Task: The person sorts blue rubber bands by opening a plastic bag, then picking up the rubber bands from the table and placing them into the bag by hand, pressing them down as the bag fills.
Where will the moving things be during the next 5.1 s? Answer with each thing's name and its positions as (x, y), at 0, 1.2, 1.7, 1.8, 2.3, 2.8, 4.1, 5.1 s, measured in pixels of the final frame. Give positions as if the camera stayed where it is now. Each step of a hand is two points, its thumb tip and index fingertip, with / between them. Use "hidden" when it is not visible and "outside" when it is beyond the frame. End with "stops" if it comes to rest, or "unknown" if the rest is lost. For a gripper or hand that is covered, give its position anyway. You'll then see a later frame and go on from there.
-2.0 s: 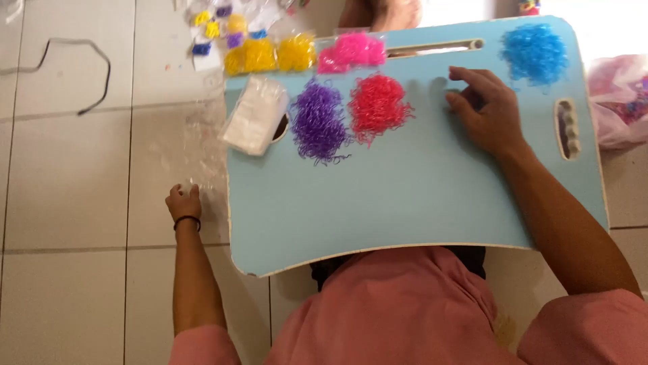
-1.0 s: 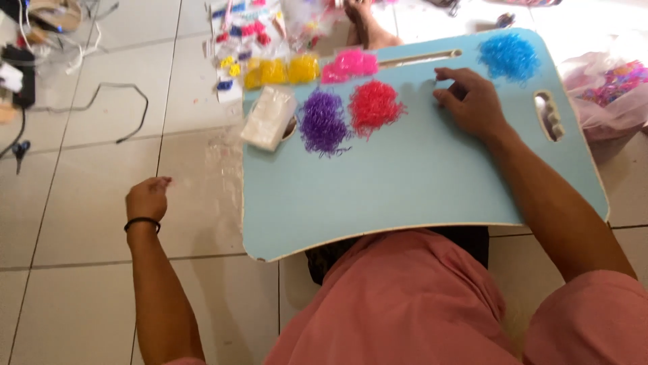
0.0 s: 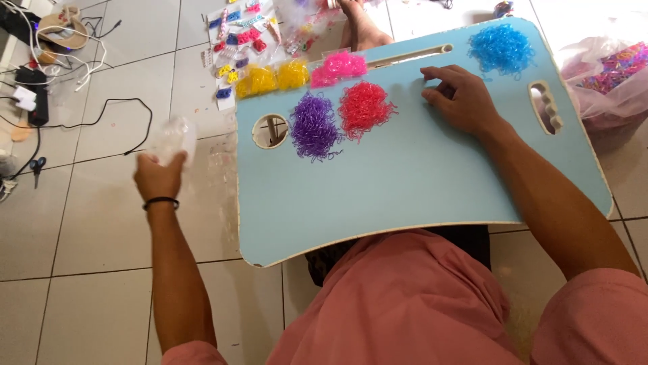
small clear plastic bag: hidden hidden (435, 151) (431, 147) (431, 161) (436, 158) (430, 144) (408, 124)
left hand: (181, 153)/(157, 160) (259, 124)/(260, 119) (413, 152)/(413, 144) (408, 151)/(409, 144) (408, 150)/(410, 146) (412, 155)/(414, 152) (408, 148)/(406, 137) (397, 123)/(392, 115)
right hand: (425, 94)/(422, 72) (424, 96)/(421, 74) (428, 91)/(422, 75) (427, 88)/(420, 76) (425, 88)/(420, 83) (426, 88)/(423, 85) (423, 82)/(423, 82) (418, 99)/(415, 92)

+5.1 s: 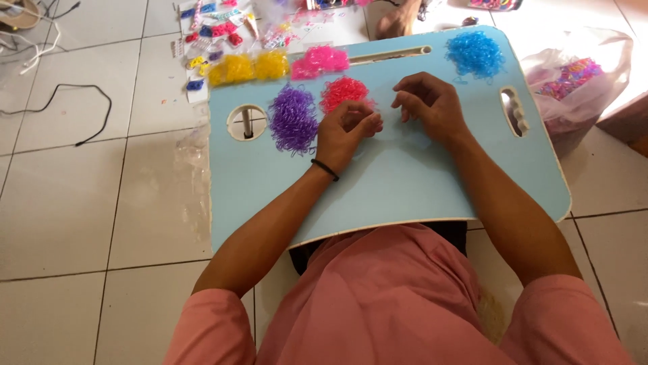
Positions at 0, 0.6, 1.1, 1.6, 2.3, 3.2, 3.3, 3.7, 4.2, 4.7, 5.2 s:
small clear plastic bag: (389, 120) (387, 115) (383, 108) (385, 109) (391, 118) (371, 145) (369, 143) (368, 146) (364, 137) (364, 148) (366, 147)
left hand: (379, 117)/(374, 110) (377, 117)/(378, 111) (377, 116)/(377, 113) (381, 118)/(381, 115) (379, 130)/(377, 121) (362, 156)/(367, 147) (358, 155)/(363, 145) (361, 158)/(363, 147) (358, 154)/(362, 145) (357, 160)/(361, 150) (358, 167)/(363, 150)
right hand: (400, 95)/(397, 89) (395, 98)/(395, 99) (397, 95)/(398, 99) (399, 90)/(400, 95) (398, 94)/(403, 78) (380, 127)/(377, 112) (380, 129)/(378, 118) (376, 134)/(374, 121) (378, 126)/(376, 122) (371, 156)/(364, 145) (362, 164)/(359, 164)

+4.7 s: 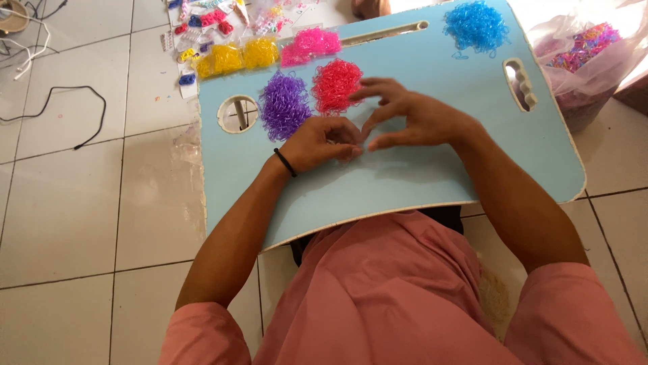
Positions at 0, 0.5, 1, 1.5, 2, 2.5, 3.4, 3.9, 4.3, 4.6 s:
small clear plastic bag: (362, 140) (365, 139) (358, 147) (357, 150) (356, 150) (357, 144) (354, 128) (354, 137) stops
pile of blue rubber bands: (476, 26) (476, 26) (476, 26) (476, 26) (476, 26) (476, 26) (476, 26) (476, 26) (464, 20) (462, 27)
left hand: (356, 153)/(360, 142) (357, 161)/(363, 142) (351, 153)/(358, 145) (353, 154)/(358, 146) (353, 153)/(358, 146) (354, 145)/(359, 137) (370, 145)/(365, 107) (367, 153)/(367, 117) (369, 154)/(372, 132) (369, 151)/(372, 131)
right hand: (369, 149)/(362, 138) (362, 157)/(358, 157) (393, 104)/(394, 101) (428, 48)/(423, 38) (415, 51)/outside (383, 119)/(376, 115) (369, 128)/(361, 118) (410, 56)/(412, 40) (441, 36)/outside (440, 40)/(444, 19)

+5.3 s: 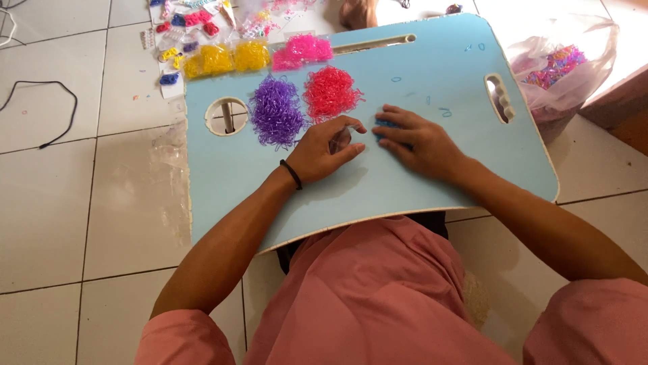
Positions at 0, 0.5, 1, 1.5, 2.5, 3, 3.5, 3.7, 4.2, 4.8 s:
small clear plastic bag: (344, 140) (343, 138) (341, 139) (343, 136) (338, 136) (337, 135) (337, 137) (337, 137) (337, 136) (336, 127)
pile of blue rubber bands: (397, 132) (403, 134) (398, 134) (400, 137) (383, 154) (389, 159) stops
left hand: (360, 147)/(362, 130) (360, 148)/(364, 131) (357, 146)/(359, 130) (360, 146)/(361, 129) (356, 142)/(359, 123) (353, 146)/(358, 129) (355, 146)/(358, 129) (356, 146)/(358, 127) (354, 146)/(358, 130) (344, 130)/(354, 114)
right hand: (381, 141)/(373, 131) (458, 43)/(456, 28) (404, 124)/(387, 104) (404, 129)/(380, 120) (372, 156)/(355, 134) (428, 46)/(426, 74) (502, 36)/(423, 18) (497, 36)/(422, 18) (433, 71)/(390, 45) (395, 104)/(396, 100)

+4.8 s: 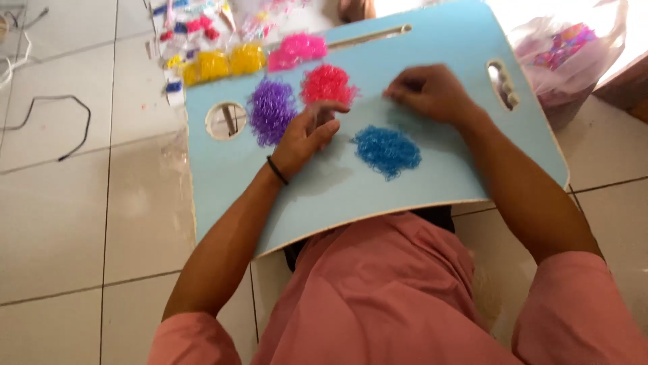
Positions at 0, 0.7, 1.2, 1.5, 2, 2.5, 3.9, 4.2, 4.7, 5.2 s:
small clear plastic bag: (328, 124) (325, 130) (327, 129) (331, 133) (335, 135) (334, 135) (334, 134) (339, 129) (336, 151) (323, 136)
left hand: (336, 126)/(346, 110) (329, 122)/(341, 109) (344, 141)/(345, 117) (355, 146)/(339, 121) (359, 146)/(339, 117) (357, 140)/(336, 111) (336, 139)/(338, 127) (337, 141)/(341, 123) (340, 148)/(347, 124) (338, 151)/(334, 128)
right hand: (388, 95)/(389, 91) (367, 139)/(368, 134) (377, 121)/(372, 119) (379, 130)/(375, 125) (374, 120)/(370, 113) (337, 122)/(334, 115) (350, 118)/(352, 118) (347, 121)/(348, 120) (341, 145)/(337, 146) (359, 113)/(360, 101)

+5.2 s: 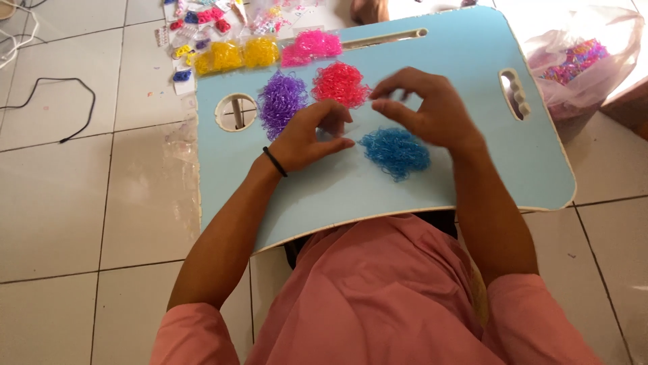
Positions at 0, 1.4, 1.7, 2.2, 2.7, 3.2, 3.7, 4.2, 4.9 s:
small clear plastic bag: (336, 132) (342, 123) (332, 119) (333, 120) (341, 123) (341, 125) (339, 126) (330, 117) (341, 115)
left hand: (351, 148)/(348, 124) (355, 137)/(357, 104) (352, 129)/(349, 95) (353, 130)/(352, 96) (356, 133)/(355, 101) (357, 134)/(353, 111) (355, 132)/(356, 99) (333, 122)/(339, 94) (343, 130)/(344, 97)
right hand: (376, 110)/(377, 98) (363, 110)/(367, 104) (374, 136)/(376, 128) (384, 122)/(381, 115) (362, 105)/(365, 95) (353, 111)/(351, 107) (344, 134)/(347, 134) (360, 151)/(347, 146) (373, 107)/(369, 102)

